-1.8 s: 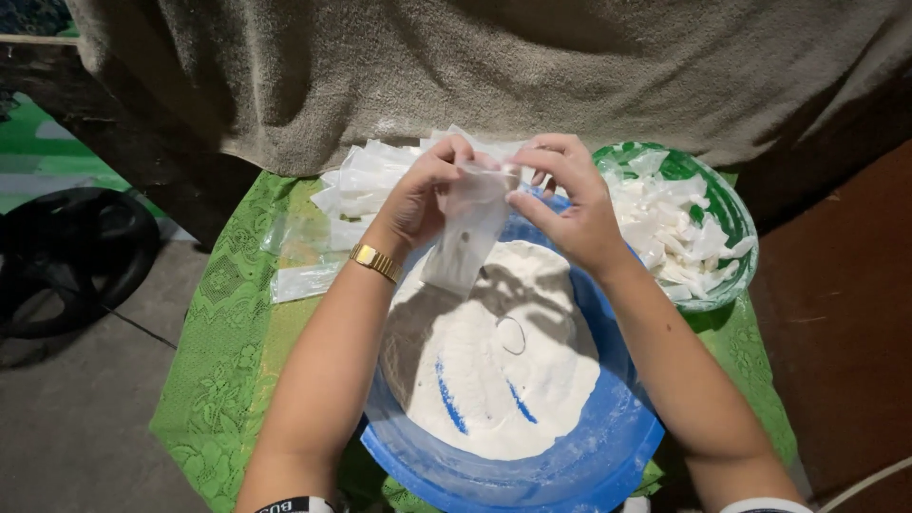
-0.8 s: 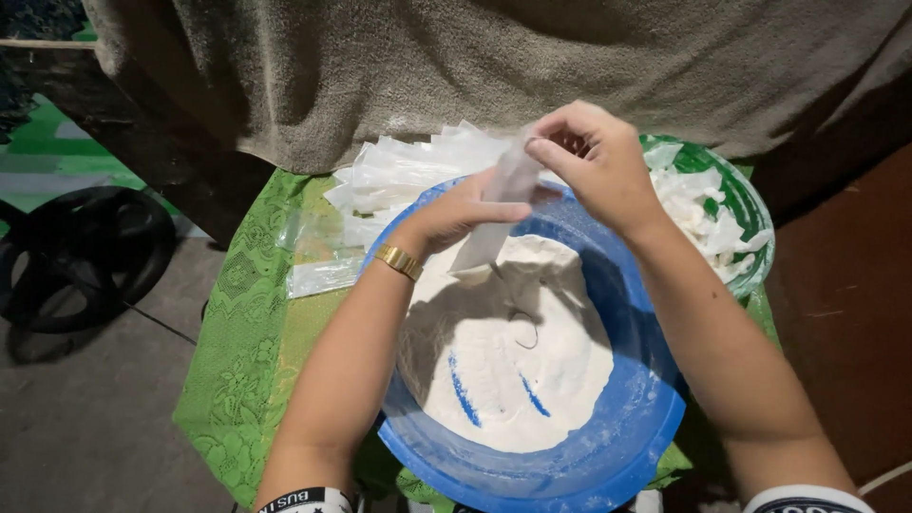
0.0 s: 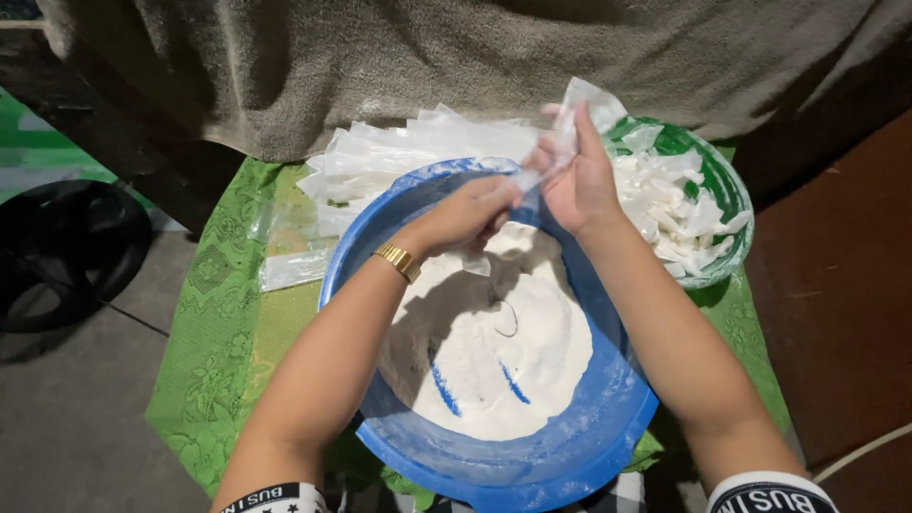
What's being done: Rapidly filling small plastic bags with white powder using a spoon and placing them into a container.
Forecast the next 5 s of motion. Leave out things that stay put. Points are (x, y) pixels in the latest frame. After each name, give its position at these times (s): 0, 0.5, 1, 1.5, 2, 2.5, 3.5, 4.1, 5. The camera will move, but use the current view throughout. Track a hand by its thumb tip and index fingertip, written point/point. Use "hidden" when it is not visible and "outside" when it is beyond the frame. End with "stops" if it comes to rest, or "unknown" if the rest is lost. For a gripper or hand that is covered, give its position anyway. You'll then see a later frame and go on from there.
small clear plastic bag: (539, 168) (531, 179) (485, 174) (506, 189) (503, 176) (501, 153) (494, 162) (623, 173) hidden
left hand: (518, 190)/(516, 208) (501, 178)/(476, 207) (477, 175)/(476, 170) (493, 175)/(490, 175) (491, 162)/(491, 158) (489, 170)/(493, 161) (510, 187)/(503, 159) (478, 184)/(473, 157) (474, 195)/(475, 192)
right hand: (582, 103)/(547, 110) (615, 88)/(563, 121) (497, 179)/(491, 189) (506, 161)/(505, 141) (524, 159)/(517, 155) (486, 158)/(500, 162) (502, 158)/(508, 156) (665, 90)/(704, 87) (538, 92)/(537, 87)

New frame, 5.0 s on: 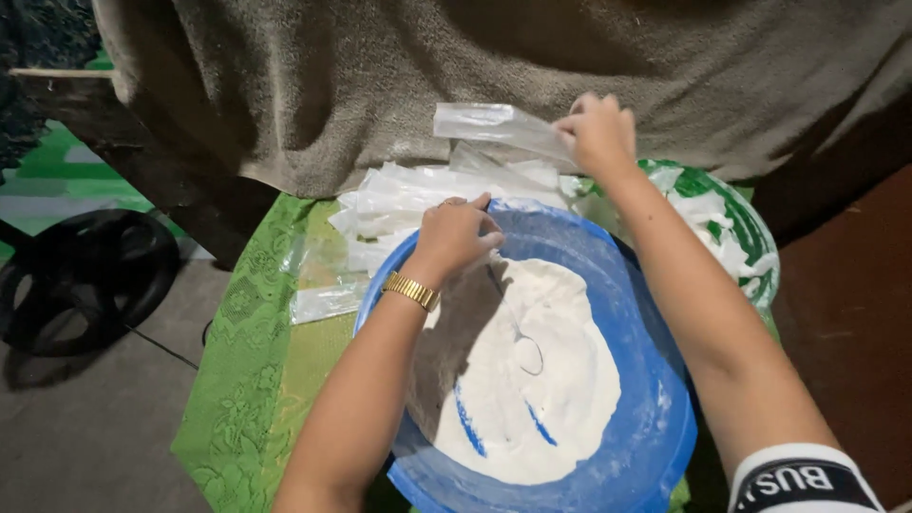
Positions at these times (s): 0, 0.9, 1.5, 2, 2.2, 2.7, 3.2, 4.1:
metal spoon: (516, 326) (516, 326) (516, 305) (586, 195) (620, 181) (618, 191) (579, 198) (538, 325)
small clear plastic bag: (502, 128) (457, 231) (468, 249) (473, 262) (475, 261) (479, 268) (488, 275) (486, 260)
left hand: (498, 236)/(499, 233) (455, 183)/(462, 154) (507, 201)/(497, 185) (519, 233)/(514, 216) (518, 236)/(522, 207) (518, 248)/(528, 216) (522, 253)/(529, 221) (523, 232)/(523, 159)
right hand: (560, 137)/(559, 132) (528, 341)/(532, 332) (485, 279)/(491, 285) (640, 145)/(614, 153) (703, 136)/(670, 138) (700, 135)/(664, 144) (657, 153)/(625, 159) (536, 209)/(544, 185)

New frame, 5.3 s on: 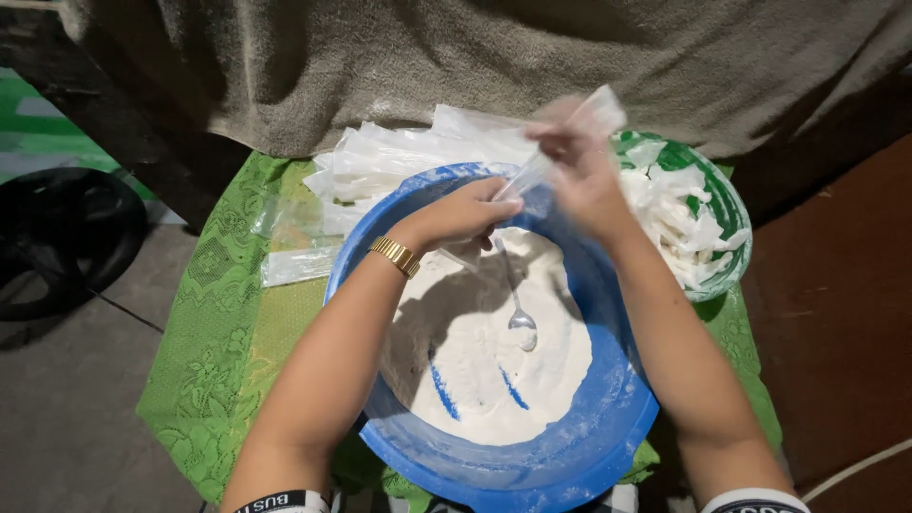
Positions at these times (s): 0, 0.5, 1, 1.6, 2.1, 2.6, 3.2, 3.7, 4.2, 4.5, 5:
metal spoon: (514, 292) (514, 292) (514, 292) (514, 292) (514, 292) (514, 292) (514, 292) (514, 292) (514, 292) (514, 292) (495, 265)
small clear plastic bag: (527, 177) (526, 196) (494, 182) (498, 168) (511, 165) (517, 170) hidden hidden hidden hidden hidden
small clear plastic bag: hidden hidden hidden hidden hidden (488, 126) (488, 126) (483, 121) (453, 206) (445, 194) (437, 204)
left hand: (522, 206)/(519, 207) (516, 197)/(510, 223) (507, 167)/(508, 158) (496, 172)/(496, 163) (514, 164)/(507, 162) (515, 201)/(504, 177) (468, 200)/(462, 164) (470, 199)/(464, 163) (472, 134)/(470, 139) (466, 147)/(452, 124) (481, 155)/(470, 167)
right hand: (550, 171)/(541, 132) (543, 179)/(539, 193) (479, 215)/(483, 239) (487, 180)/(499, 173) (520, 162)/(527, 162) (545, 155)/(548, 160) (562, 131)/(557, 126) (552, 116)/(554, 119) (464, 230)/(469, 233) (504, 248)/(514, 248) (478, 228)/(482, 220)

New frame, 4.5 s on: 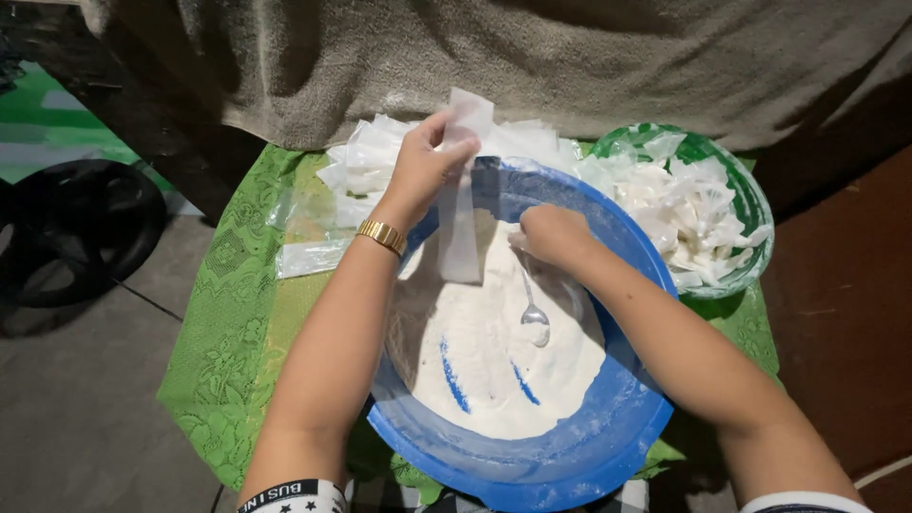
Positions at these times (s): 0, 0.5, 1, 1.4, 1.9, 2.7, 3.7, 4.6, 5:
metal spoon: (527, 286) (509, 259) (489, 236) (560, 163) (573, 149) (527, 295) stops
small clear plastic bag: (460, 188) (453, 199) (447, 195) (463, 169) (481, 186) (476, 217) (520, 187) (518, 191) (523, 170)
left hand: (482, 140)/(467, 116) (496, 148)/(485, 160) (485, 138)/(479, 149) (486, 133)/(479, 170) (505, 161)/(498, 189) (489, 176)/(491, 89) (570, 212)/(544, 109) (511, 199)/(503, 198) (516, 151)/(521, 148)
right hand: (518, 242)/(528, 241) (493, 222)/(496, 214) (512, 182)/(498, 186) (631, 111)/(602, 111) (663, 100)/(630, 97) (533, 161)/(531, 145) (548, 151)/(548, 150) (539, 182)/(544, 182) (503, 194)/(495, 189)

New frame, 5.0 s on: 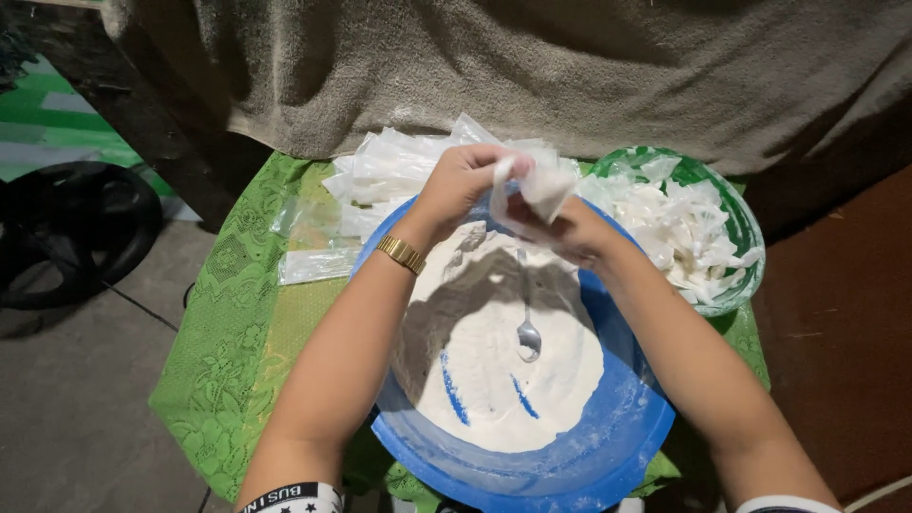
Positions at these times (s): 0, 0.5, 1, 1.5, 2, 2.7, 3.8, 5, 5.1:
small clear plastic bag: (533, 185) (520, 179) (526, 161) (519, 166) (544, 167) hidden hidden hidden hidden
small clear plastic bag: hidden hidden hidden hidden hidden hidden (474, 182) (528, 180) (519, 193)
left hand: (520, 168)/(525, 165) (518, 179)/(518, 175) (525, 176)/(511, 149) (524, 192)/(511, 141) (538, 194)/(526, 135) (485, 213)/(473, 165) (484, 141)/(481, 160) (519, 164)/(504, 136) (541, 188)/(533, 176)
right hand: (506, 209)/(499, 204) (507, 188)/(519, 180) (532, 176)/(536, 177) (528, 177)/(532, 180) (580, 167)/(588, 177) (498, 167)/(503, 145) (467, 261)/(467, 252) (545, 158)/(553, 144) (531, 183)/(534, 165)

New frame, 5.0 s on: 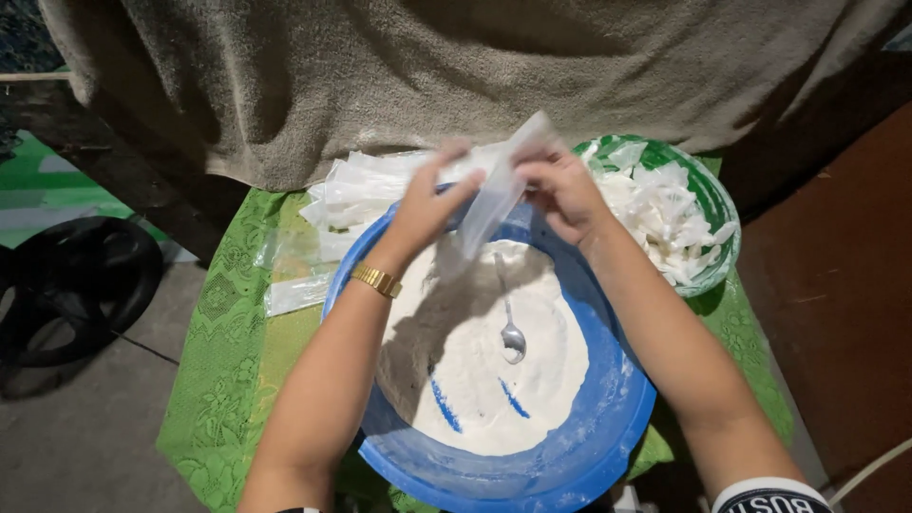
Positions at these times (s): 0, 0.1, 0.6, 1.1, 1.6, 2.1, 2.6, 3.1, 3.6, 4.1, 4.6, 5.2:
metal spoon: (507, 308) (507, 308) (508, 305) (503, 228) (477, 251) (566, 162) (563, 166) (534, 166) (528, 246) (495, 305) stops
small clear plastic bag: (499, 188) (491, 203) (450, 199) (440, 202) (439, 199) (453, 220) (458, 221) (461, 227) (453, 218) (490, 204) (516, 163) (488, 206)
left hand: (485, 176)/(470, 149) (509, 197)/(503, 185) (458, 159)/(463, 169) (456, 166)/(457, 174) (466, 167)/(462, 164) (474, 191)/(473, 209) (479, 192)/(477, 209) (492, 234)/(493, 205) (489, 199)/(481, 169) (516, 217)/(504, 174) (529, 230)/(537, 208) (466, 214)/(461, 210)
right hand: (512, 165)/(519, 150) (502, 191)/(503, 173) (500, 257)/(505, 258) (497, 178)/(493, 188) (495, 195)/(487, 199) (637, 117)/(619, 118) (636, 113)/(616, 117) (605, 121)/(581, 125) (535, 145)/(526, 144) (521, 142)/(519, 140) (550, 111)/(556, 115) (517, 185)/(508, 187)

